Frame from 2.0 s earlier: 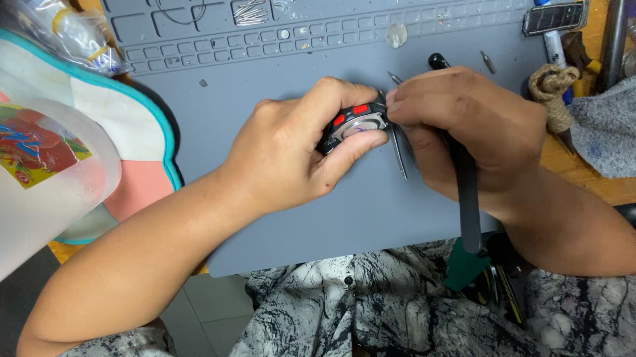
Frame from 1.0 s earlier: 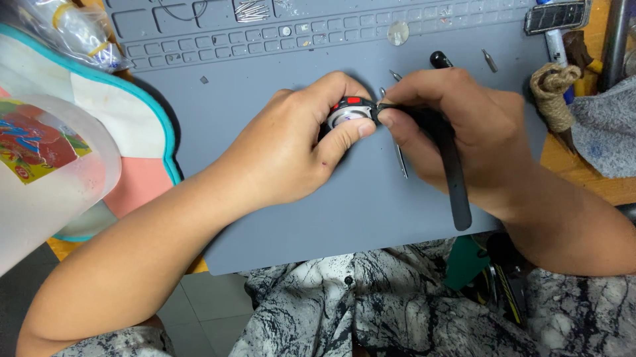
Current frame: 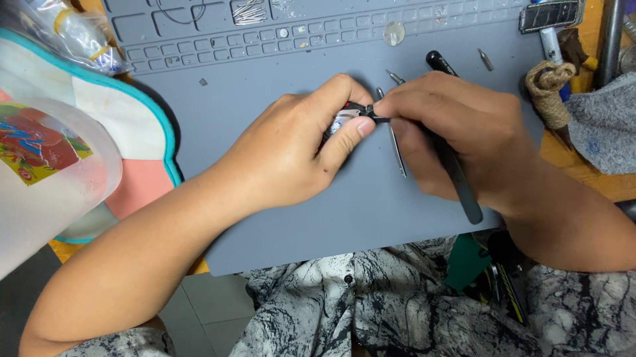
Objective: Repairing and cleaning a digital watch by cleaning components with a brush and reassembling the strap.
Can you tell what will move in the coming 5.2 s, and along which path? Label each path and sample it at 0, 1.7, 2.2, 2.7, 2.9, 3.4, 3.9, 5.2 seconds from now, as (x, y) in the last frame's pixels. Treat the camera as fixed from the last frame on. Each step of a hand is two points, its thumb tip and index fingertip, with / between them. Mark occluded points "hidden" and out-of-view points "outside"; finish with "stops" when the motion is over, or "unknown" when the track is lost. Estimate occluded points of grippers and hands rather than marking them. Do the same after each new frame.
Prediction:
black digital watch with red buttons: (349, 117) (325, 98) (332, 116) (337, 122) (335, 126) (337, 126) (336, 127) (338, 121)
black perforated watch strap: (444, 154) (445, 80) (386, 95) (499, 73) (506, 72) (496, 66) (486, 68) (465, 55)
dark spring bar tool: hidden hidden (520, 149) (489, 175) (486, 180) (481, 176) (467, 186) (482, 171)
left hand: (366, 126)/(363, 108) (349, 93)/(348, 89) (356, 107)/(352, 99) (361, 121)/(364, 107) (361, 122)/(363, 109) (365, 121)/(367, 115) (364, 123)/(367, 114) (364, 120)/(369, 110)
right hand: (399, 124)/(384, 110) outside (462, 155)/(451, 113) (396, 148)/(408, 132) (395, 148)/(406, 138) (391, 146)/(399, 135) (389, 145)/(396, 136) (390, 138)/(404, 128)

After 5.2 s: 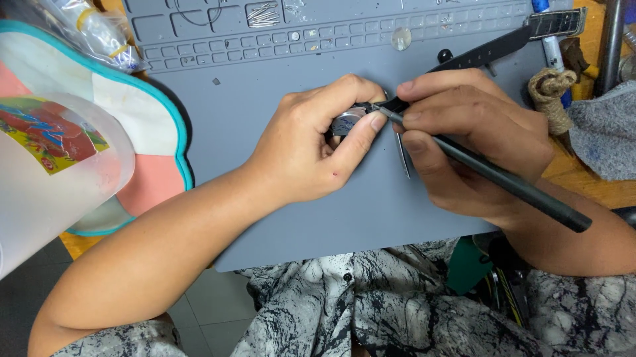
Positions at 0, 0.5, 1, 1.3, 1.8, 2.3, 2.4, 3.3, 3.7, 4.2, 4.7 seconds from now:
black perforated watch strap: (472, 59) (475, 64) (497, 87) (395, 119) (390, 116) (388, 114) (388, 114) (397, 116) (400, 108) (398, 100) (396, 97)
dark spring bar tool: (487, 170) (476, 176) (473, 194) (476, 193) (482, 185) (478, 182) (478, 182) (512, 195) (479, 182) (474, 175) (458, 174)
right hand: (398, 137)/(412, 128) (394, 139)/(404, 132) (399, 149)/(406, 145) (397, 146)/(404, 143) (396, 146)/(404, 138) (394, 140)/(403, 137) (394, 142)/(403, 137) (411, 148)/(423, 150) (399, 138)/(407, 138) (387, 139)/(402, 126) (371, 143)/(395, 120)

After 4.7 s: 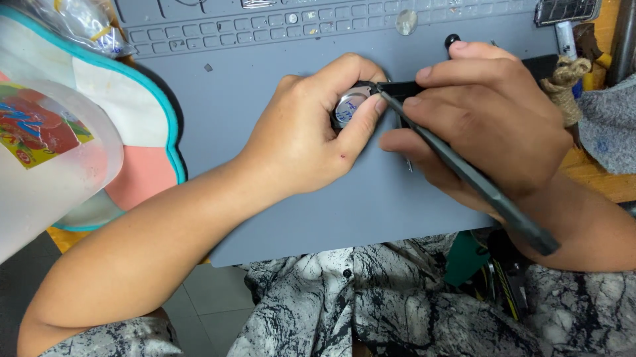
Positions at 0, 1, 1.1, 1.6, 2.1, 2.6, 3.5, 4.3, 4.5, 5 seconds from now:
black digital watch with red buttons: (351, 105) (347, 107) (346, 104) (345, 103) (346, 105) (332, 85) (366, 103) (366, 101) stops
black perforated watch strap: (402, 89) (394, 87) (392, 85) (392, 83) (409, 91) (430, 82) (482, 101) (514, 92) (517, 92) (521, 89)
dark spring bar tool: (467, 172) (485, 158) (475, 163) (484, 163) (498, 182) (500, 121) (453, 116) (471, 113) (474, 111) (483, 114)
left hand: (375, 106)/(381, 93) (369, 104)/(376, 97) (367, 104)/(373, 95) (368, 104)/(371, 94) (366, 103)/(372, 95) (365, 85)/(366, 59) (377, 111)/(386, 83) (383, 113)/(396, 93) (382, 106)/(393, 85) (380, 113)/(392, 93)
right hand: (376, 138)/(401, 114) (376, 130)/(397, 114) (373, 128)/(393, 115) (368, 131)/(390, 115) (396, 149)/(412, 118) (412, 122)/(449, 76) (392, 87)/(408, 92) (413, 84)/(422, 90) (415, 80)/(422, 84) (421, 82)/(427, 89)

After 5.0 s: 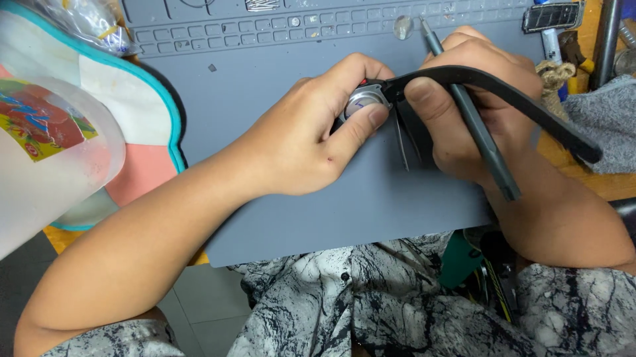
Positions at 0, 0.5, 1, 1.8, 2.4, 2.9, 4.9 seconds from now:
black digital watch with red buttons: (365, 100) (364, 99) (416, 90) (423, 89) outside (317, 4) (360, 78)
black perforated watch strap: (502, 90) (498, 103) (576, 100) (473, 202) (369, 28) (402, 58) (417, 167)
dark spring bar tool: (469, 114) (484, 121) (536, 91) (502, 108) (479, 129) (470, 115) (477, 113)
metal tweezers: (403, 134) (403, 134) (403, 134) (403, 134) (403, 134) (442, 82) (496, 118)
left hand: (374, 113)/(386, 94) (378, 114)/(393, 76) (380, 137)/(367, 158) (384, 113)/(395, 98) (301, 1)/outside (327, 27)/outside (358, 189)/(389, 33)
right hand: (412, 85)/(418, 91) (407, 94)/(418, 99) (443, 75)/(443, 68) (405, 115)/(420, 86) (388, 125)/(432, 97) (468, 95)/(460, 93) unknown

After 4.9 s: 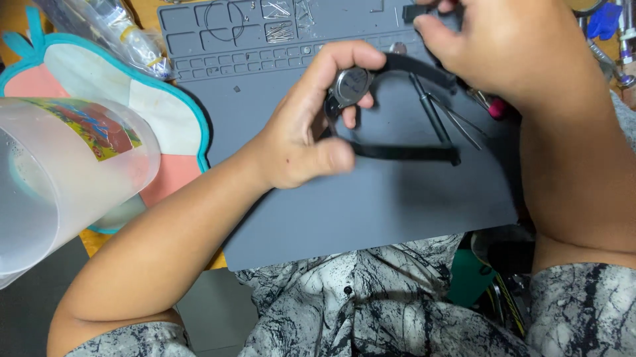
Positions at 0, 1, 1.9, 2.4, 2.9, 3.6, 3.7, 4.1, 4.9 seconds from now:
black digital watch with red buttons: (351, 85) (349, 125) (334, 108) (340, 116) (344, 115) (350, 118) (352, 114) (353, 115) (347, 115)
black perforated watch strap: (397, 152) (338, 192) (344, 174) (346, 176) (348, 176) (354, 173) (356, 169) (356, 167) (321, 195)
pink brush with black handle: (482, 99) (482, 99) (482, 99) (522, 70) (463, 108) (435, 120) (475, 105) (437, 121) (494, 140)
small black strap keeper loop: hidden (387, 121) (375, 103) (382, 106) (382, 104) (374, 108) (387, 100) (382, 94) (391, 104)
left hand: (351, 167)/(372, 55) (388, 146)/(399, 118) (378, 121)/(378, 97) (384, 124)/(384, 93) (385, 119)/(384, 91) (387, 123)/(390, 91) (386, 116)/(391, 87) (380, 112)/(386, 87) (384, 133)/(401, 95)

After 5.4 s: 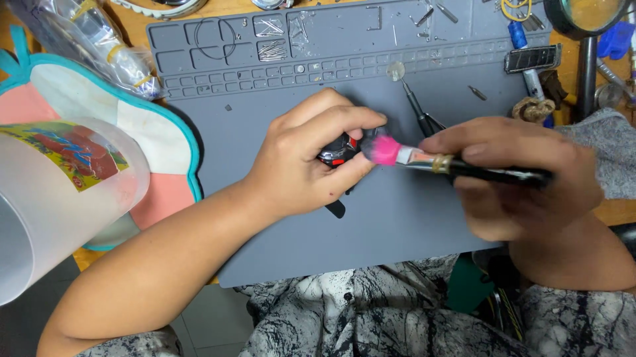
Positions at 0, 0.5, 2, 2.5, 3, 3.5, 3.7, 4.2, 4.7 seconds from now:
black digital watch with red buttons: (338, 152) (327, 152) (309, 118) (349, 153) (354, 161) (346, 166) (345, 164) (337, 181) (344, 153)
black perforated watch strap: (336, 208) (318, 221) (340, 216) (354, 243) (370, 237) (366, 254) (376, 254) (384, 213) (341, 251)
pink brush with black handle: (452, 166) (492, 103) (437, 92) (437, 92) (437, 92) (437, 92) (437, 92) (437, 92) hidden
small black strap keeper loop: (372, 137) (362, 113) (399, 143) (390, 139) hidden hidden hidden hidden hidden
left hand: (380, 151)/(380, 124) (359, 138)/(371, 115) (342, 95)/(360, 93) (380, 148)/(395, 129) (387, 162)/(392, 149) (375, 158)/(390, 155) (372, 158)/(382, 162) (372, 134)/(389, 127) (376, 145)/(375, 148)
right hand: (477, 174)/(512, 147) (474, 99)/(496, 89) (398, 150)/(412, 133) (396, 144)/(404, 128) (402, 144)/(396, 132) (463, 74)/(432, 56) (438, 41)/(427, 14) (421, 20)/(427, 20) (421, 90)/(404, 87)

